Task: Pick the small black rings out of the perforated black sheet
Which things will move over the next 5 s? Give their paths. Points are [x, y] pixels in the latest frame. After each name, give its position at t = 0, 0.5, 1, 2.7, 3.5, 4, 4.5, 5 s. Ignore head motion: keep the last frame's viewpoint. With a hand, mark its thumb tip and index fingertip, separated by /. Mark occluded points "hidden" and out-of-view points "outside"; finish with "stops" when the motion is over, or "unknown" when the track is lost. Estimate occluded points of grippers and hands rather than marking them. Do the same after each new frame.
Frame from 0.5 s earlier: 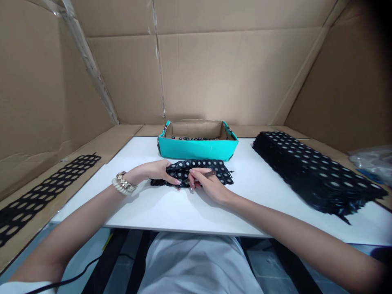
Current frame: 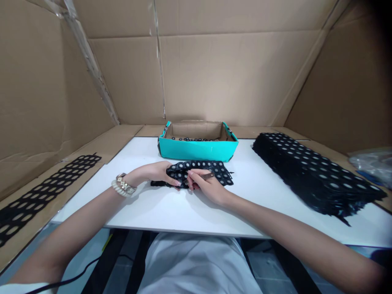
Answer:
thin metal tweezers: [205, 176] [204, 177] [204, 177] [198, 184] [216, 164] [209, 168] [208, 169] [206, 172]
left hand: [181, 186]/[175, 183] [181, 186]/[176, 184] [182, 186]/[177, 183] [181, 184]/[173, 181] [187, 162]/[184, 165] stops
right hand: [190, 171]/[192, 188] [189, 171]/[192, 189] [188, 172]/[192, 189] [185, 178]/[195, 188] [207, 152]/[202, 166] [197, 160]/[195, 171] [196, 162]/[191, 167] [196, 165]/[197, 169]

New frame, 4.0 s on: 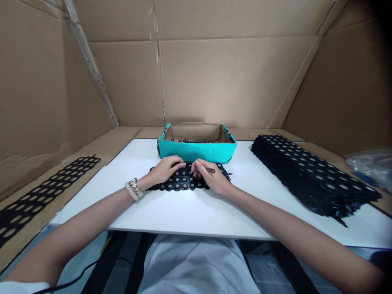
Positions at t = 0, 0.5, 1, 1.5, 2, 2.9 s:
left hand: [187, 164]/[185, 169] [186, 164]/[185, 169] [186, 165]/[185, 168] [189, 169]/[182, 174] [187, 165]/[182, 171] [188, 177]/[180, 178]
right hand: [196, 162]/[194, 173] [195, 164]/[190, 169] [195, 167]/[196, 171] [192, 170]/[194, 173] [194, 167]/[195, 167] [200, 166]/[206, 176]

